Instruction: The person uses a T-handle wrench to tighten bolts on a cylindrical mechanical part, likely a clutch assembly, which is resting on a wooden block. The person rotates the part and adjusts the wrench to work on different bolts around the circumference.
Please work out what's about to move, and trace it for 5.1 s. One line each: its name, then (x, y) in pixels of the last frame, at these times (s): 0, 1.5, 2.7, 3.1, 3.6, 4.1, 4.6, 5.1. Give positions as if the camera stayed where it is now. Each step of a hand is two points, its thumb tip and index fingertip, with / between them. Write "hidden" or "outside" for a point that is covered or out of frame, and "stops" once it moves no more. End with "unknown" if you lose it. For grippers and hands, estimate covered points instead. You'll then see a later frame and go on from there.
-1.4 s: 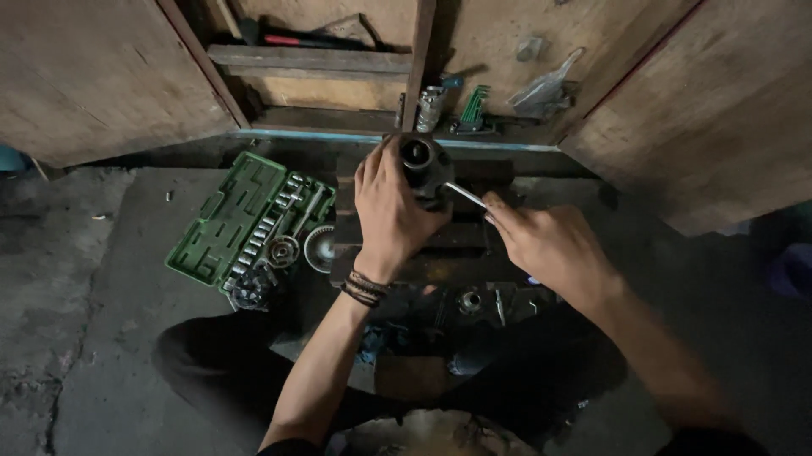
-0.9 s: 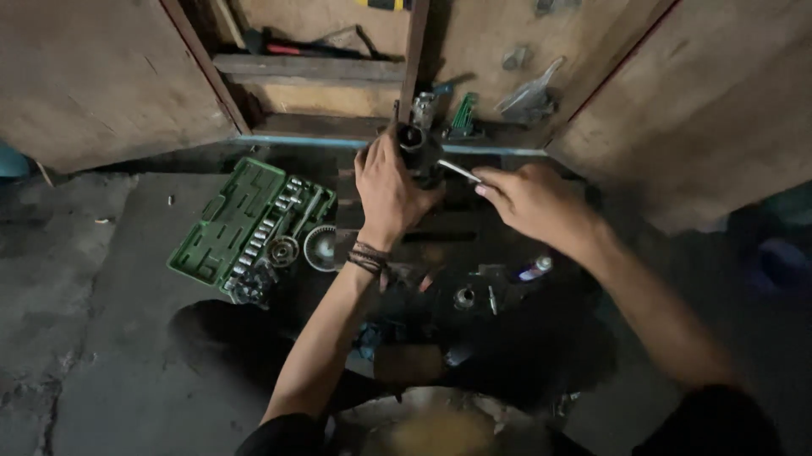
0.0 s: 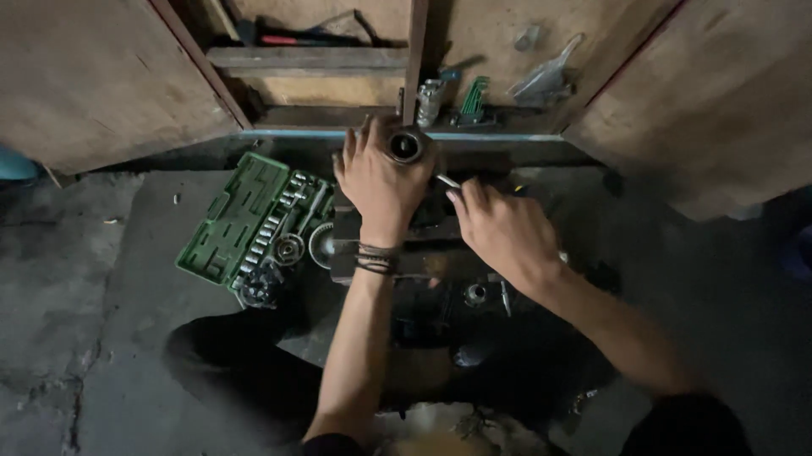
dark cylindrical metal housing: (403, 162) (408, 179) (413, 183) (400, 185) (404, 178) (426, 181) (424, 169) (424, 170)
long steel L-shaped wrench: (464, 190) (482, 200) (478, 199) (466, 199) (470, 196) (463, 189) (462, 166) (460, 155)
left hand: (440, 148)/(400, 128) (451, 182)/(433, 162) (461, 195)/(487, 141) (460, 208)/(366, 177) (454, 224)/(375, 165) (442, 235)/(409, 153) (441, 227)/(402, 145) (441, 225)/(402, 145)
right hand: (468, 197)/(476, 184) (477, 220)/(490, 202) (474, 210)/(483, 188) (485, 210)/(489, 213) (469, 202)/(494, 205) (469, 187)/(477, 169) (454, 174)/(477, 148) (451, 172)/(472, 139)

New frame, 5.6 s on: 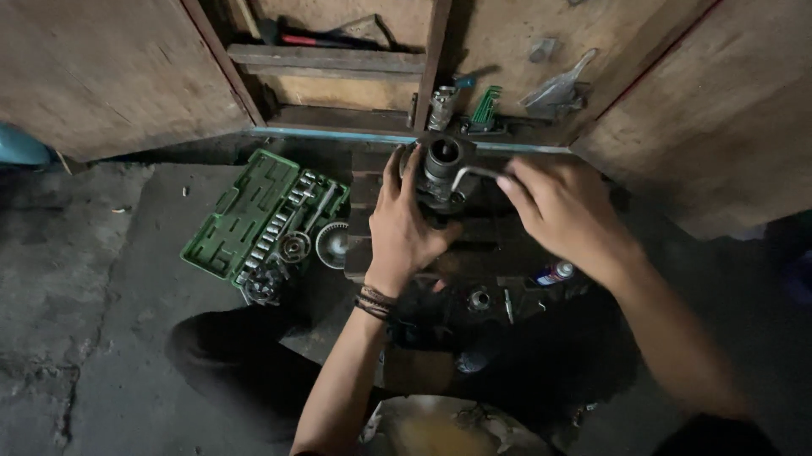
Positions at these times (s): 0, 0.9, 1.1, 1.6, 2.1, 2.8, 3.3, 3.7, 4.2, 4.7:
long steel L-shaped wrench: (492, 174) (484, 216) (476, 218) (477, 230) (505, 205) (463, 153) (453, 140) (457, 136) (503, 200) (486, 235)
left hand: (456, 227)/(420, 145) (461, 206)/(461, 185) (460, 206)/(481, 191) (455, 199)/(472, 196) (459, 203)/(471, 198) (454, 204)/(456, 177) (452, 202)/(458, 174) (454, 197)/(461, 169) (457, 189)/(465, 175) (456, 190)/(469, 182)
right hand: (508, 186)/(522, 193) (489, 231)/(494, 224) (482, 231)/(485, 229) (479, 251)/(486, 244) (515, 216)/(510, 205) (475, 156)/(467, 128) (475, 131)/(455, 90) (489, 99)/(463, 86) (534, 226)/(534, 216) (496, 282)/(495, 231)

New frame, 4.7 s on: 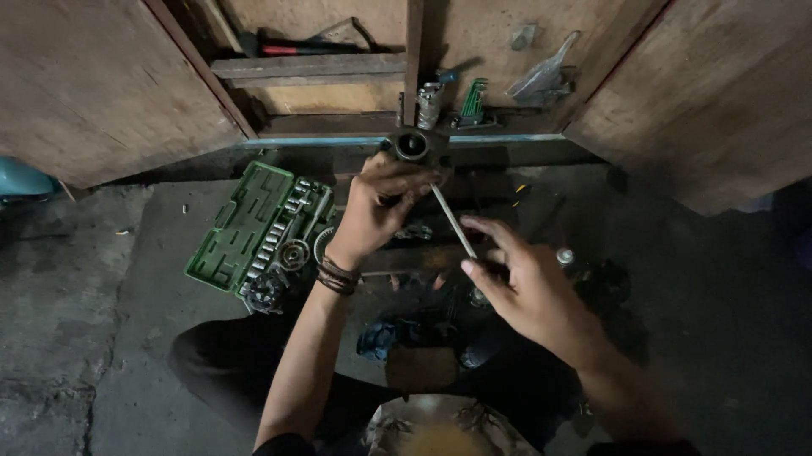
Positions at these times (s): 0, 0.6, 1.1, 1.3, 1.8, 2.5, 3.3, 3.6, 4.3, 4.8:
long steel L-shaped wrench: (455, 225) (439, 232) (445, 234) (436, 236) (487, 184) (431, 129) (476, 163) (475, 197) (462, 226) (454, 233)
right hand: (468, 272)/(464, 221) (436, 295)/(430, 275) (444, 301)/(436, 276) (432, 305)/(426, 276) (530, 194)/(526, 184) (425, 94)/(413, 83) (519, 158)/(529, 147) (502, 225)/(527, 224) (477, 254)/(497, 268) (454, 265)/(471, 281)

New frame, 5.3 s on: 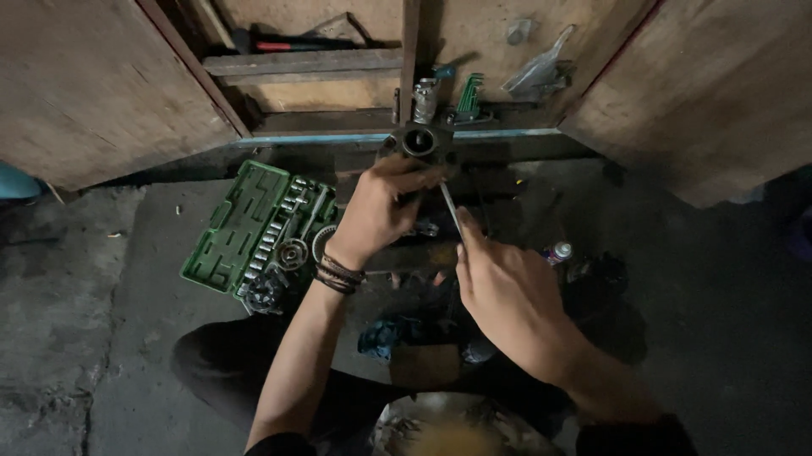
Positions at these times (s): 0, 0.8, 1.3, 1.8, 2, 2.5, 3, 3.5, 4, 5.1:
long steel L-shaped wrench: (458, 222) (446, 143) (432, 133) (472, 153) (482, 189) (461, 219) (430, 231) (470, 211) (447, 146) (479, 183)
left hand: (413, 203)/(446, 172) (427, 185)/(431, 165) (422, 179)/(435, 162) (420, 176)/(432, 165) (425, 181)/(432, 170) (415, 182)/(433, 179) (405, 189)/(425, 185) (417, 188)/(432, 184) (424, 186)/(433, 160) (424, 174)/(437, 160)
right hand: (466, 254)/(463, 210) (474, 115)/(444, 105) (435, 99)/(421, 94) (501, 153)/(501, 148) (501, 213)/(497, 195) (471, 250)/(463, 230) (417, 265)/(407, 281) (490, 235)/(484, 248) (463, 110)/(460, 107) (510, 207)/(504, 200)

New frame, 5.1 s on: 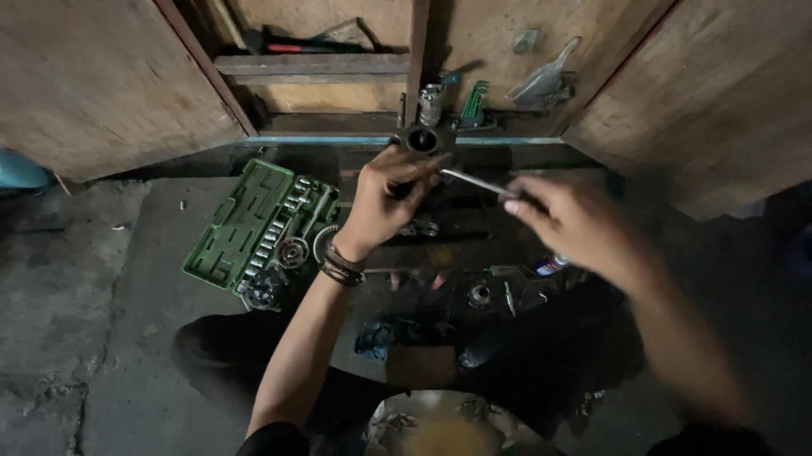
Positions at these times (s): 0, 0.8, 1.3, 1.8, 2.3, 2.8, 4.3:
long steel L-shaped wrench: (486, 185) (465, 219) (465, 223) (477, 210) (467, 224) (475, 224) (446, 237)
left hand: (433, 174)/(446, 160) (429, 185)/(446, 181) (428, 188)/(445, 185) (432, 194)/(442, 185) (429, 192)/(448, 178) (423, 181)/(436, 172) (425, 178)/(456, 177)
right hand: (516, 209)/(510, 201) (472, 251)/(457, 233) (469, 253)/(448, 232) (491, 236)/(472, 227) (474, 247)/(453, 239) (486, 246)/(461, 241) (434, 247)/(416, 239)

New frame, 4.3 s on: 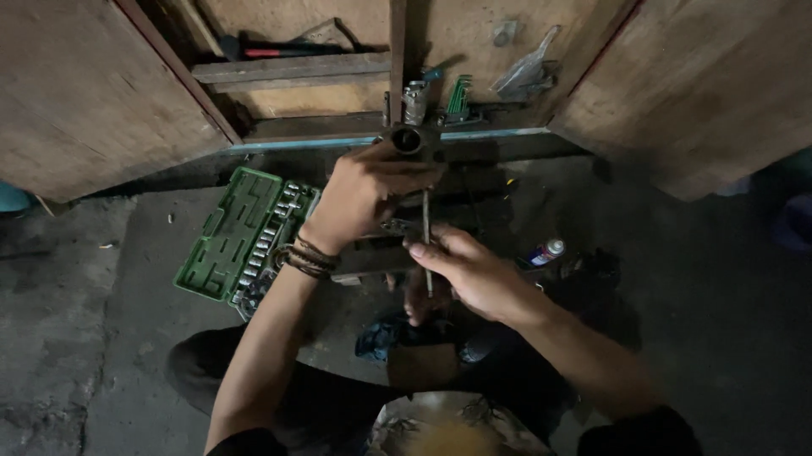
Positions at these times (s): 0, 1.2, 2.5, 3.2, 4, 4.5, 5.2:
long steel L-shaped wrench: (428, 239) (425, 137) (464, 213) (454, 230) (433, 234) (449, 152) (416, 134)
left hand: (402, 181)/(434, 178) (414, 189)/(422, 161) (415, 187)/(421, 180) (417, 189)/(430, 180) (413, 196)/(422, 186) (414, 188)/(418, 167) (413, 187)/(414, 161)
right hand: (415, 251)/(398, 243) (451, 102)/(415, 99) (488, 254)/(479, 222) (468, 274)/(465, 241) (436, 296)/(424, 282) (487, 133)/(486, 122) (426, 94)/(399, 77)

